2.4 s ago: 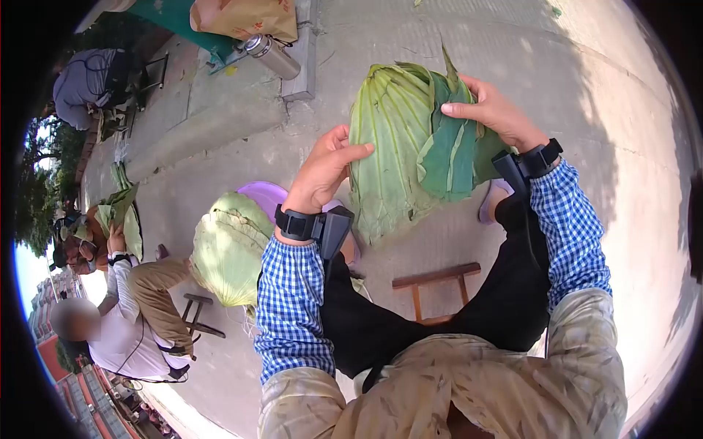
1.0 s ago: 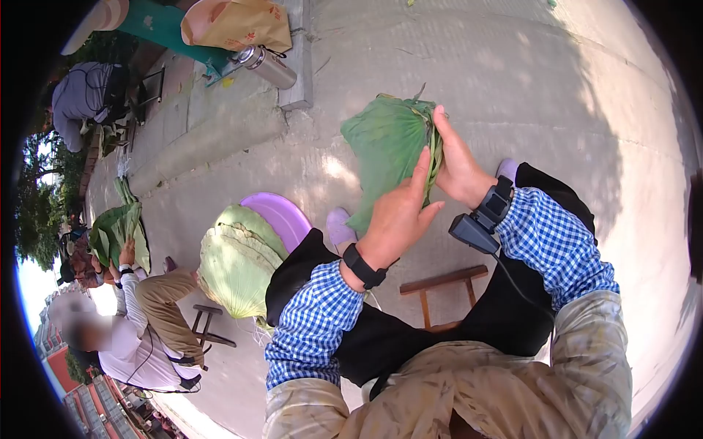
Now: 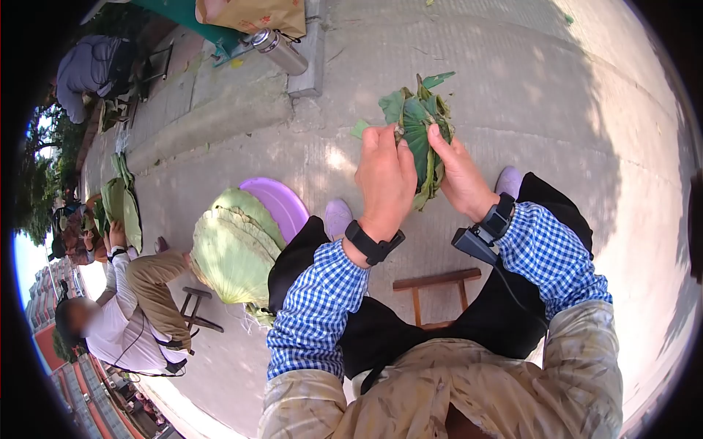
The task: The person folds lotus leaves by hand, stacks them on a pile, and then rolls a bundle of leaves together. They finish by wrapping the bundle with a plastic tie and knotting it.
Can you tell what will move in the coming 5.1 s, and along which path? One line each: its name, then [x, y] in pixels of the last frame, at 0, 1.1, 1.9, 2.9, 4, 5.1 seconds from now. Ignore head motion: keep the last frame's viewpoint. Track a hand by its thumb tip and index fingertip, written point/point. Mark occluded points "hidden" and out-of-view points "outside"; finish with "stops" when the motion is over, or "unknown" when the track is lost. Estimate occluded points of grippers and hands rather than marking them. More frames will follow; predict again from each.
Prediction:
bunch of dark green lotus leaves: [421, 134] [408, 150] [417, 121] [427, 149] [437, 149] [432, 150]
left hand: [404, 145]/[396, 128] [349, 123]/[350, 126] [418, 133]/[405, 120] [397, 174]/[401, 138] [434, 203]/[425, 199] [429, 195]/[426, 180]
right hand: [434, 125]/[413, 127] [440, 120]/[421, 122] [430, 123]/[414, 121] [446, 119]/[440, 126] [461, 112]/[453, 121] [458, 112]/[450, 119]

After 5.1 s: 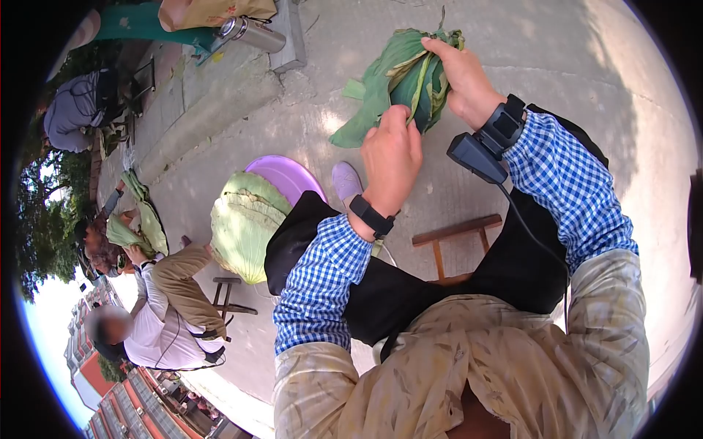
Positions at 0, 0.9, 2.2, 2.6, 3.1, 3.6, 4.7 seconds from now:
bunch of dark green lotus leaves: [406, 82] [408, 84] [407, 108] [404, 118] [432, 77] [428, 74] [410, 99]
large pale green lotus leaf: hidden hidden [361, 100] [320, 111] [277, 141] [225, 113] [248, 231]
left hand: [415, 131]/[407, 115] [380, 132]/[382, 115] [338, 107]/[337, 96] [266, 91]/[264, 85] [211, 104]/[206, 97] [140, 134]/[141, 133] [267, 257]/[271, 258]
right hand: [425, 37]/[421, 48] [420, 46]/[416, 56] [410, 57]/[412, 67] [416, 69]/[418, 74] [448, 28]/[447, 34] [457, 22]/[454, 23] [417, 70]/[419, 71]

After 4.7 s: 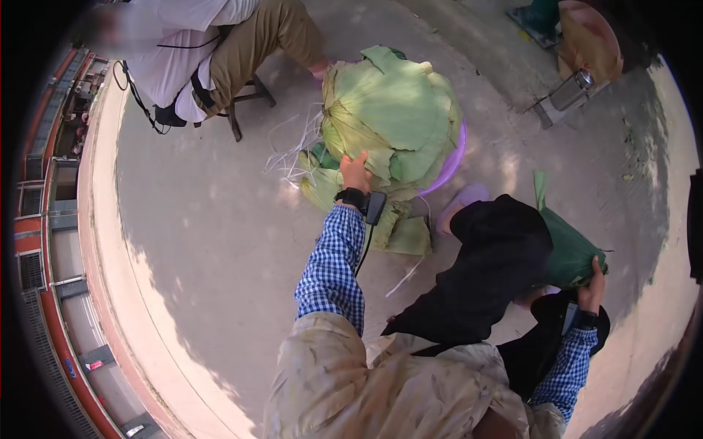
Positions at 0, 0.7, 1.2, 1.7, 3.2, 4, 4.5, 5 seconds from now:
bunch of dark green lotus leaves: [571, 252] [557, 256] [545, 259] [539, 257] [547, 262] [545, 255] [541, 258] [537, 258]
left hand: [366, 149]/[360, 153] [357, 76]/[356, 74] [372, 51]/[367, 54] [413, 76]/[412, 73] [332, 79]/[330, 75] [350, 66]/[343, 67] [337, 67]/[333, 67] [334, 74]/[330, 67]
right hand: [596, 257]/[590, 253] [597, 265]/[591, 261] [581, 264]/[576, 263] [570, 260]/[566, 259] [566, 265]/[561, 264] [565, 261]/[560, 260] [562, 264]/[558, 262] [558, 266]/[554, 264]

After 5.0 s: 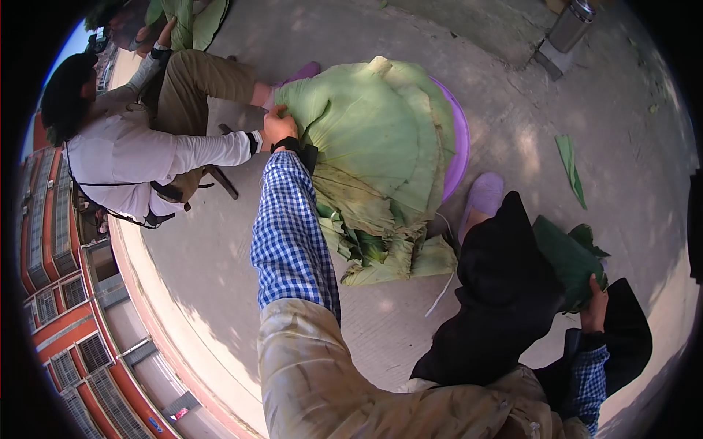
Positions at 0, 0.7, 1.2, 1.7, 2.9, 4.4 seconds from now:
bunch of dark green lotus leaves: [571, 263] [573, 264] [601, 268] [604, 312] [575, 309] [578, 330]
left hand: [289, 114]/[281, 107] [354, 97]/[330, 85] [566, 228]/[564, 186] [600, 347]/[605, 331] [582, 334]/[592, 324] [588, 346]/[594, 340]
right hand: [594, 274]/[590, 267] [600, 278]/[595, 270] [636, 289]/[634, 272] [637, 315]/[634, 297] [613, 316]/[605, 300] [603, 337]/[602, 321]

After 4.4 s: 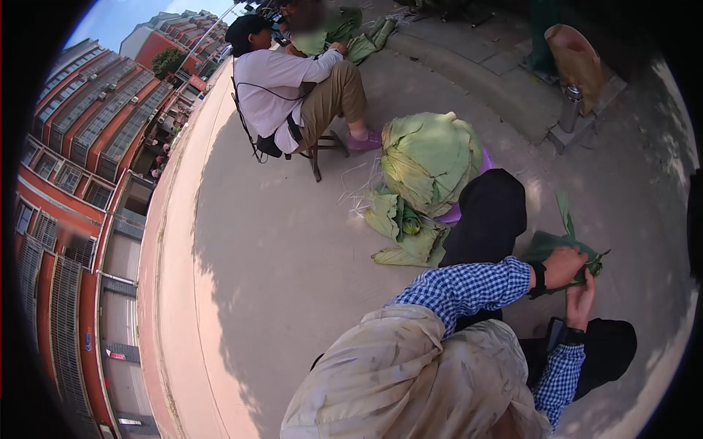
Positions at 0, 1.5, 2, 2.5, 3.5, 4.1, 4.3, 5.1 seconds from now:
bunch of dark green lotus leaves: [562, 258] [575, 273] [579, 263] [586, 265] [571, 251] [579, 253] [578, 254] [569, 260]
left hand: [574, 268]/[578, 261] [565, 253]/[580, 252] [558, 277]/[567, 278] [559, 300]/[564, 299] [566, 281]/[578, 282] [562, 288]/[569, 274] [563, 281]/[569, 273] [554, 274]/[563, 268]
right hand: [589, 270]/[584, 258] [589, 273]/[587, 268] [593, 277]/[590, 272] [604, 280]/[601, 274] [602, 276]/[599, 270] [603, 277]/[600, 270] [602, 275]/[600, 269] [592, 276]/[589, 273]

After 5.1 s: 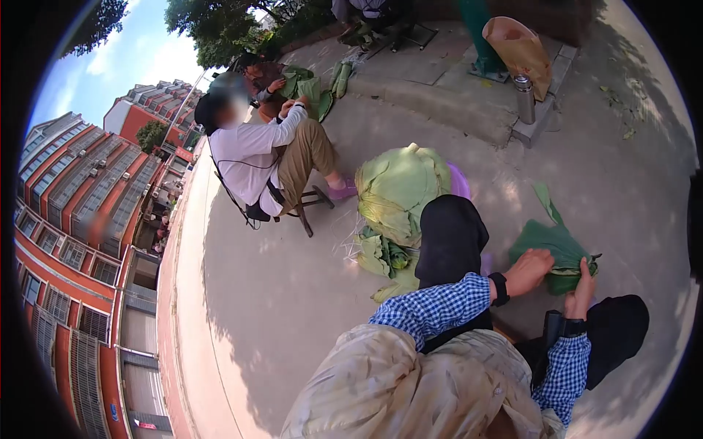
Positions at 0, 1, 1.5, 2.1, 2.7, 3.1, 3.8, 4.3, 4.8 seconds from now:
bunch of dark green lotus leaves: [555, 252] [557, 253] [553, 258] [548, 263] [551, 259] [549, 260] [559, 272] [561, 271] [559, 279]
olive green lotus leaf: hidden hidden hidden hidden hidden hidden hidden [558, 228] [561, 207]
left hand: [541, 272]/[548, 263] [546, 256]/[548, 247] [548, 261]/[550, 249] [547, 257]/[547, 249] [552, 256]/[554, 246] [548, 257]/[548, 250] [551, 252]/[551, 246] [549, 203]/[549, 196] [555, 173]/[555, 168]
right hand: [583, 260]/[581, 257] [585, 260]/[579, 260] [586, 258]/[579, 259] [580, 259]/[572, 262] [583, 258]/[576, 258] [581, 259]/[574, 259] [586, 260]/[579, 257] [594, 265]/[582, 266] [588, 272]/[577, 271]

